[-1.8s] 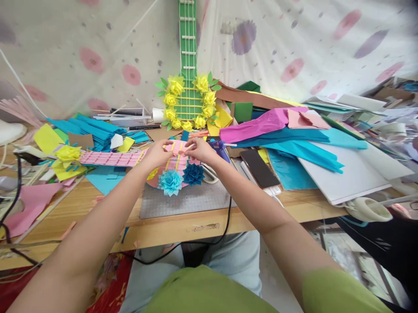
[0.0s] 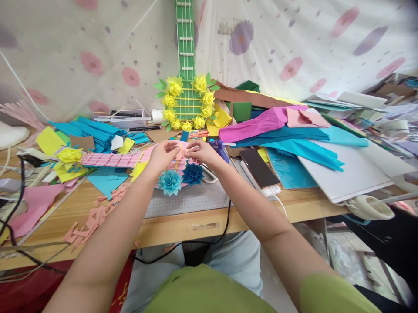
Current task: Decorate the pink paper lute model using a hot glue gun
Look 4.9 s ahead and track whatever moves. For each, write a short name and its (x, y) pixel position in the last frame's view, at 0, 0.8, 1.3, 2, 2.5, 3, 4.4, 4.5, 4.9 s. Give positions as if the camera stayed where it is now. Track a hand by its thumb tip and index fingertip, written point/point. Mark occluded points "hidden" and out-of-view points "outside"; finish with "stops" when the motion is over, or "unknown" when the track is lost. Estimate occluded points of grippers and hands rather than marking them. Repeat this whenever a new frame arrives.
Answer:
blue hot glue gun: (221, 150) (221, 150) (219, 149) (217, 148) (217, 148) (221, 147) (210, 153) stops
thin pink paper stick: (182, 150) (182, 152) (167, 154) (178, 157) (181, 163) (177, 157) (179, 161) stops
left hand: (181, 150)/(178, 145) (184, 155)/(177, 148) (168, 152)/(162, 146) (183, 160)/(175, 151) (180, 172)/(180, 160) (177, 161)/(173, 155) (179, 164)/(173, 149) stops
right hand: (184, 155)/(188, 149) (187, 155)/(189, 150) (193, 148)/(196, 148) (214, 155)/(219, 154) (214, 155)/(219, 153) (217, 153)/(220, 152) (204, 162)/(202, 159) (204, 162)/(201, 158) (201, 161)/(199, 156)

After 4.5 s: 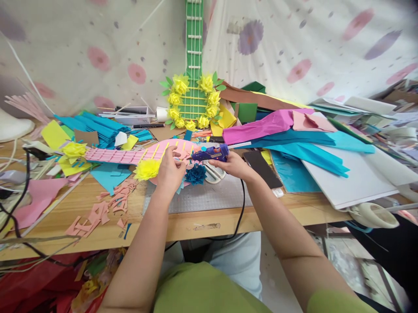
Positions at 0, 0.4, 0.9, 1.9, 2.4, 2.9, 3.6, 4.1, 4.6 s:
blue hot glue gun: (214, 153) (213, 153) (233, 140) (225, 150) stops
thin pink paper stick: (183, 160) (183, 159) (182, 158) (198, 155) (196, 154) (192, 153) (193, 153) (197, 156) (194, 153)
left hand: (183, 163)/(178, 148) (182, 163)/(179, 147) (186, 161)/(178, 148) (199, 153)/(190, 144) (195, 148)/(186, 142) (187, 150)/(185, 142) (188, 151)/(186, 143) (192, 158)/(191, 145) (187, 149)/(187, 140)
right hand: (208, 162)/(205, 158) (206, 161)/(204, 156) (228, 144)/(227, 151) (202, 157)/(202, 159) (202, 159)/(211, 163) (199, 162)/(203, 162) (197, 160)/(199, 161) (204, 160)/(207, 159) (204, 160)/(207, 159)

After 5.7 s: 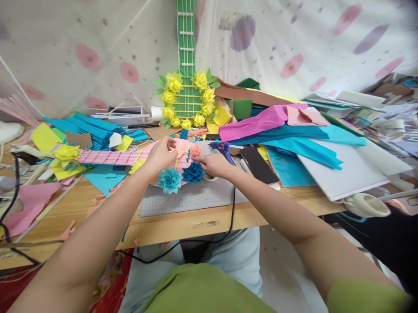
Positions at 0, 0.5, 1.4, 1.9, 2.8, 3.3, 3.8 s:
blue hot glue gun: (221, 149) (221, 149) (221, 149) (221, 149) (222, 148) (226, 139) (207, 150)
thin pink paper stick: (184, 154) (186, 161) (187, 158) (185, 155) (174, 157) stops
left hand: (176, 153)/(175, 145) (188, 167)/(183, 158) (188, 163)/(184, 153) (190, 165)/(184, 152) (177, 157)/(175, 158) (176, 158)/(175, 156) (175, 160)/(172, 156)
right hand: (202, 163)/(193, 158) (190, 163)/(190, 162) (187, 162)/(193, 161) (187, 151)/(190, 157) (219, 154)/(224, 151) (222, 144)/(222, 147) (205, 154)/(210, 162)

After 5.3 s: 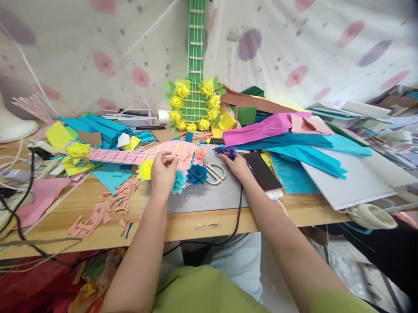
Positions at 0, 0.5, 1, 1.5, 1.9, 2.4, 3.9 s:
thin pink paper stick: (175, 158) (173, 159) (170, 158) (169, 159) (172, 159) (200, 162) hidden
left hand: (178, 158)/(171, 154) (176, 159)/(170, 155) (173, 158)/(166, 154) (171, 159)/(165, 155) (174, 159)/(167, 155) (200, 151)/(191, 148) (204, 152)/(208, 140)
right hand: (222, 156)/(227, 155) (207, 164)/(214, 157) (199, 158)/(196, 147) (200, 158)/(198, 146) (201, 159)/(201, 148) (210, 157)/(213, 163) (208, 162)/(209, 155)

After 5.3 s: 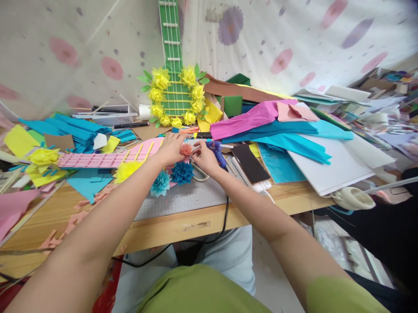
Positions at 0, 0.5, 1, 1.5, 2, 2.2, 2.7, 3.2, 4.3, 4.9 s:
left hand: (183, 155)/(189, 138) (183, 155)/(190, 138) (186, 157)/(192, 137) (186, 155)/(195, 137) (185, 140)/(188, 129) (160, 121)/(164, 123) (151, 150)/(147, 149) (158, 148)/(157, 149) (144, 153)/(144, 152) (155, 154)/(149, 151)
right hand: (193, 156)/(193, 147) (192, 158)/(194, 147) (190, 156)/(193, 146) (195, 157)/(193, 145) (198, 158)/(198, 148) (201, 159)/(200, 154) (213, 162)/(210, 162) (220, 160)/(225, 161) (210, 153)/(216, 149) (211, 154)/(216, 149)

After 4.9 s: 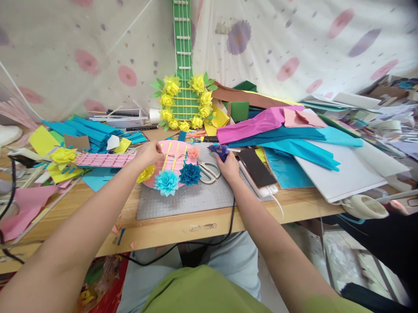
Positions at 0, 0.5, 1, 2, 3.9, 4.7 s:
left hand: (164, 156)/(159, 152) (168, 159)/(158, 155) (173, 162)/(163, 152) (177, 156)/(173, 151) unknown
right hand: (218, 157)/(223, 153) (217, 157)/(224, 151) (206, 166)/(212, 166) (180, 152)/(184, 148) stops

